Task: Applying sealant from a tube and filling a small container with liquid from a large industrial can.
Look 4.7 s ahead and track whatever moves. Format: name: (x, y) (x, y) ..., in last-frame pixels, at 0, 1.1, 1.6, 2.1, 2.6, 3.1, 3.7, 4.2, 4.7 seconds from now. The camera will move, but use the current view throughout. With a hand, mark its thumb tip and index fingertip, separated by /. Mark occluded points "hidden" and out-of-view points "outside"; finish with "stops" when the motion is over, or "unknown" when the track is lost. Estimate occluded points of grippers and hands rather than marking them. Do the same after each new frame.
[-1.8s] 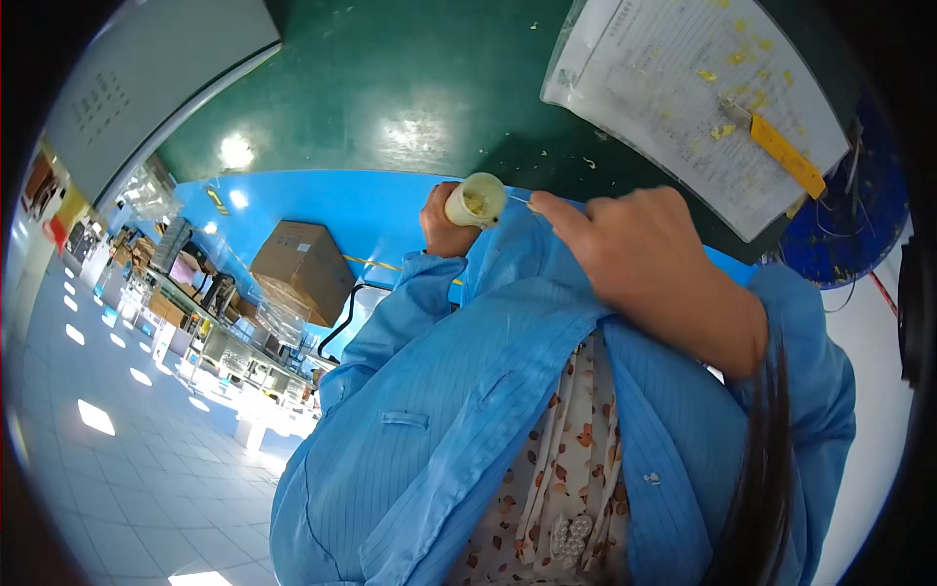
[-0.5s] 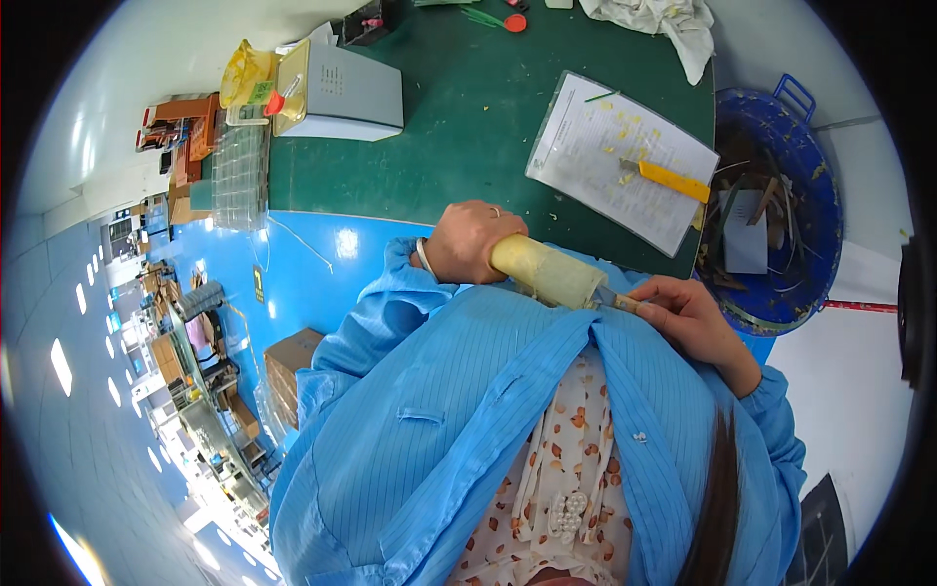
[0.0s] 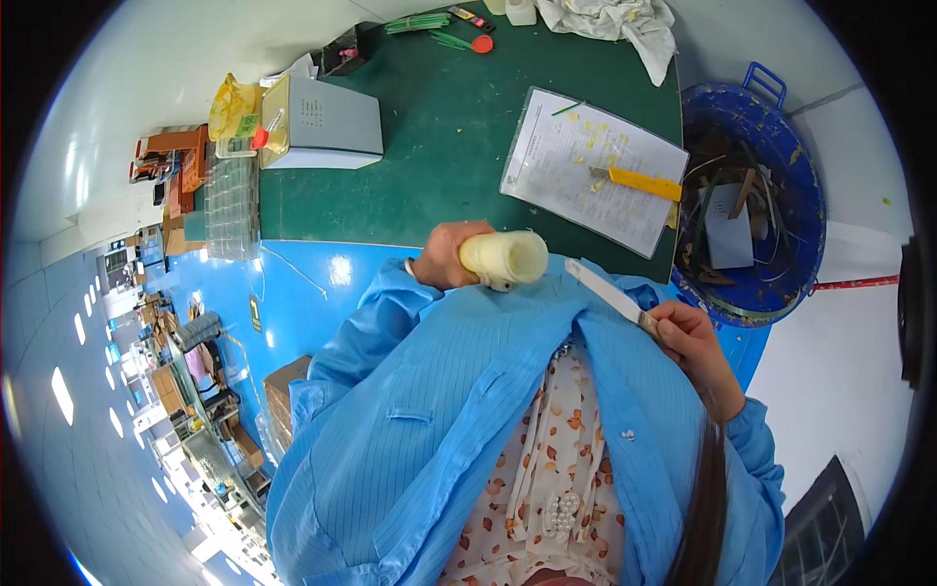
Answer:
pale yellow plastic sealant tube: (504, 258) (628, 254) (640, 262) (637, 225) (604, 235) (593, 236) (560, 235) (532, 254) (529, 300)
metal spatula with wooden handle: (627, 308) (676, 325) (686, 333) (730, 284) (732, 312) (734, 249) (661, 270) (621, 262) (579, 303)
left hand: (489, 284)/(495, 255) (586, 240)/(607, 224) (601, 264)/(620, 248) (604, 260)/(610, 237) (580, 266)/(592, 237) (603, 248)/(611, 217) (575, 238)/(573, 207) (551, 270)/(552, 241) (540, 317)/(561, 293)
right hand: (657, 325)/(642, 319) (684, 341)/(674, 326) (699, 355)/(688, 340) (724, 304)/(731, 292) (728, 339)/(734, 322) (748, 285)/(746, 272) (704, 289)/(705, 276) (662, 279)/(665, 282) (634, 303)/(634, 308)

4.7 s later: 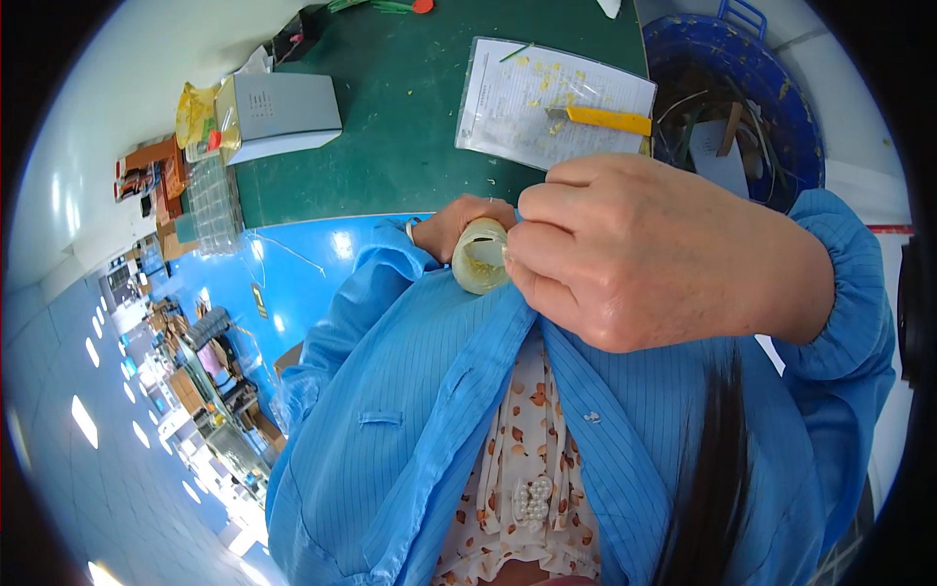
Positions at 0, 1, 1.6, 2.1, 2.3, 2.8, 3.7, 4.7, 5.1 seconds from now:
pale yellow plastic sealant tube: (482, 255) (489, 259) (481, 249) (489, 260) (494, 264) (497, 262) (500, 246) (504, 253) (494, 231)
metal spatula with wooden handle: (496, 253) (500, 259) (490, 245) (496, 257) hidden hidden (515, 244) hidden hidden
left hand: (496, 272)/(515, 245) (497, 272)/(514, 246) (491, 262)/(509, 246) (489, 267)/(510, 247) (494, 270)/(518, 250) (489, 266)/(518, 248) (488, 253)/(498, 228) (508, 256)/(514, 232) (502, 237)/(503, 211)
right hand: (566, 248)/(564, 253) (537, 261)/(527, 258) (544, 238)/(534, 241) (547, 247)/(543, 247) (535, 254)/(525, 255) (544, 250)/(540, 252) (590, 213)/(590, 214) (549, 248)/(563, 251) (537, 238)/(539, 234)

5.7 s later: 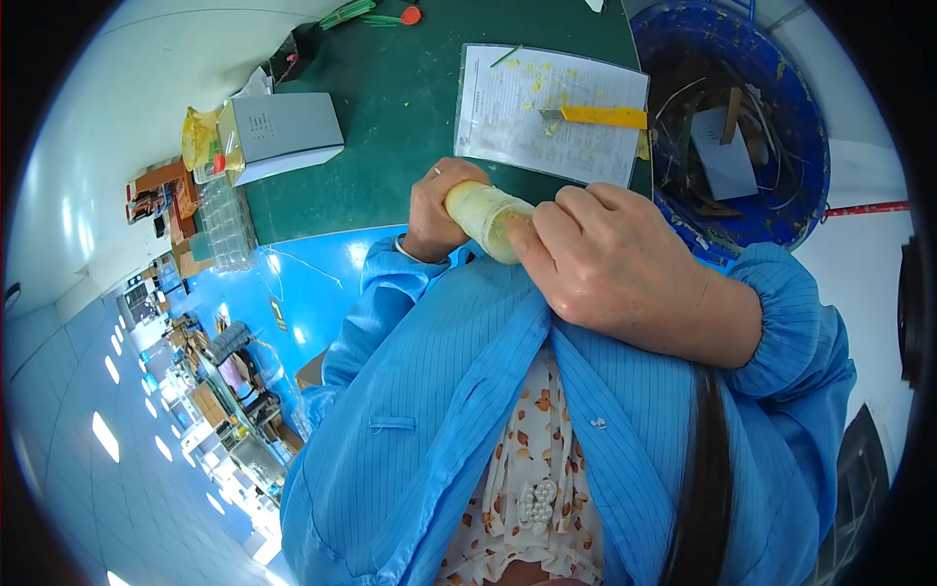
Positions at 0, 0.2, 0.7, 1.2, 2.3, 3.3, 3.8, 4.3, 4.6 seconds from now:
pale yellow plastic sealant tube: (486, 218) (492, 213) (480, 199) (483, 181) (520, 158) (531, 160) (534, 155) (541, 140) (538, 131)
metal spatula with wooden handle: hidden (521, 218) (544, 204) (553, 182) (590, 171) (640, 201) (617, 184) (635, 169) (625, 145)
left hand: (496, 221)/(491, 192) (496, 218)/(493, 186) (502, 206)/(503, 175) (514, 199)/(516, 168) (530, 166)/(538, 143) (535, 162)/(541, 134) (537, 164)/(545, 135) (544, 157)/(549, 120) (542, 147)/(544, 111)
right hand: (556, 235)/(544, 224) (572, 232)/(567, 227) (575, 221)/(588, 223) (569, 212)/(581, 218) (611, 216)/(617, 203) (664, 246)/(669, 234) (644, 218)/(650, 216) (653, 202)/(660, 206) (651, 183)/(660, 182)

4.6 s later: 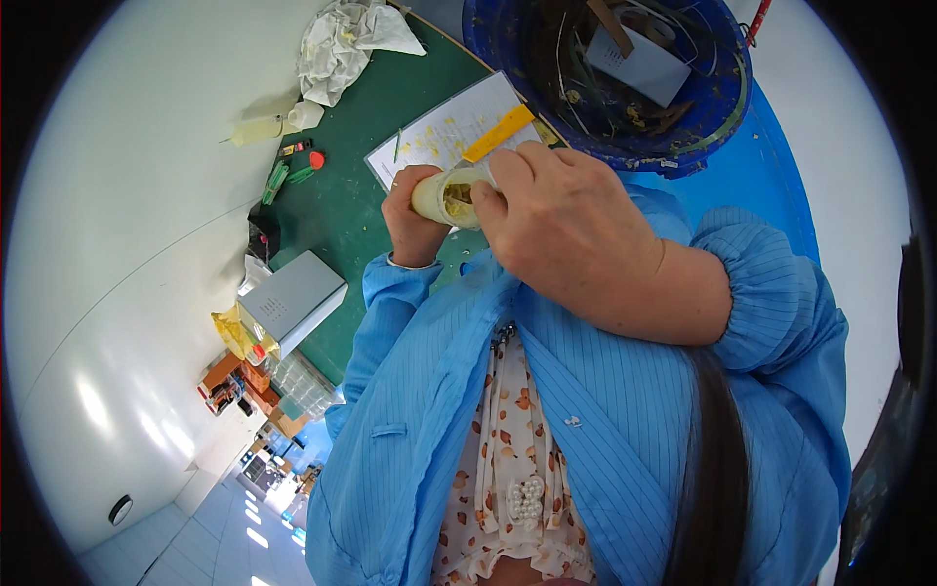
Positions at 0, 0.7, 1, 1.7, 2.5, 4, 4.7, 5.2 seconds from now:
pale yellow plastic sealant tube: (449, 198) (440, 210) (435, 217) (453, 197) (463, 240) (474, 228) stops
metal spatula with wooden handle: (466, 195) hidden hidden (587, 135) (679, 9) (682, 122) (667, 95) (621, 84)
right hand: (515, 200)/(515, 196) (468, 212)/(467, 207) (484, 222)/(486, 219) (642, 171)/(637, 143) (692, 62)/(681, 55) (691, 144)/(702, 157) (680, 129)/(695, 143) (662, 119)/(654, 113)

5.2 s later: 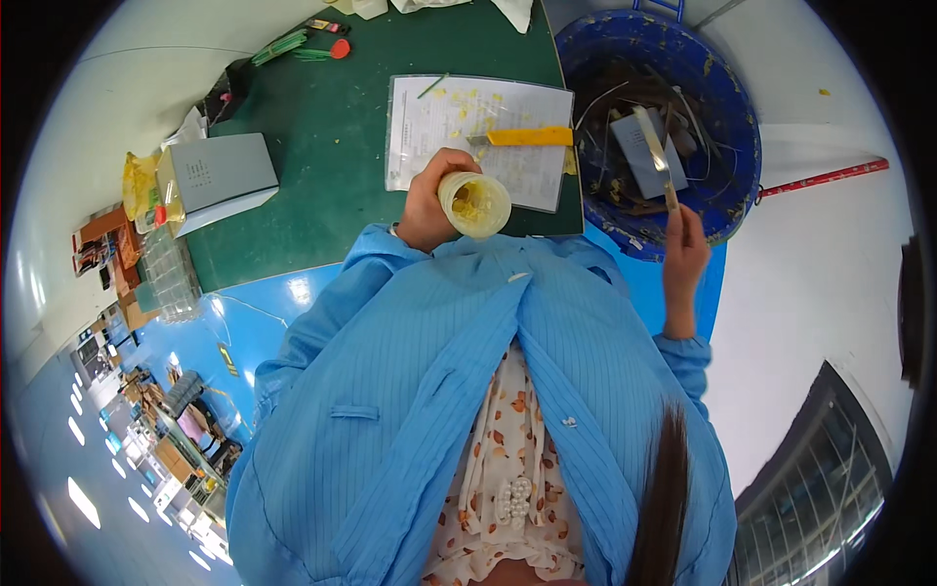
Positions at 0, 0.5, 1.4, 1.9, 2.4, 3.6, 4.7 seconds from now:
pale yellow plastic sealant tube: (474, 204) (454, 202) (414, 198) (401, 200) (404, 205) (380, 198) (401, 172)
metal spatula with wooden handle: (663, 171) (531, 230) hidden hidden hidden hidden hidden
left hand: (488, 204)/(477, 174) (463, 201)/(450, 170) (449, 200)/(435, 175) (443, 196)/(423, 170) (444, 194)/(423, 171) (425, 184)/(406, 160) (442, 170)/(415, 138)
right hand: (676, 215)/(670, 207) (588, 242)/(589, 227) (502, 235)/(517, 242) (493, 235)/(511, 240) (480, 238)/(501, 241) (465, 216)/(479, 213) (477, 207)/(495, 208)

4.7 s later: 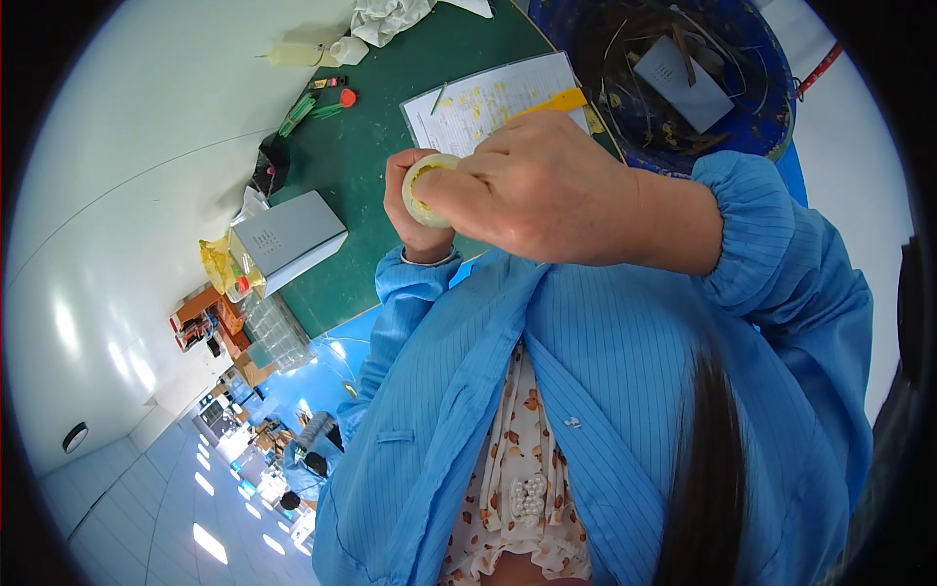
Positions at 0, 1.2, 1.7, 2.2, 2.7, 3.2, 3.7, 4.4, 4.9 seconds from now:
pale yellow plastic sealant tube: (426, 190) (455, 203) (448, 190) (473, 206) (465, 203) (461, 209) (451, 207) (441, 205) (434, 204)
metal spatula with wooden handle: hidden (493, 201) (481, 195) (471, 191) (461, 186) hidden hidden hidden hidden
left hand: (462, 175)/(427, 156) (503, 209)/(473, 167) (503, 217)/(482, 185) (501, 214)/(483, 181) (496, 226)/(477, 189) (487, 217)/(468, 187) (490, 215)/(466, 185) (478, 202)/(456, 179) (477, 203)/(449, 182)
right hand: (466, 203)/(472, 199) (480, 193)/(479, 181) (526, 197)/(523, 199) (534, 190)/(525, 185) (539, 179)/(537, 177) (537, 192)/(539, 193) (512, 176)/(522, 183) (502, 172)/(520, 176) (519, 190)/(513, 188)

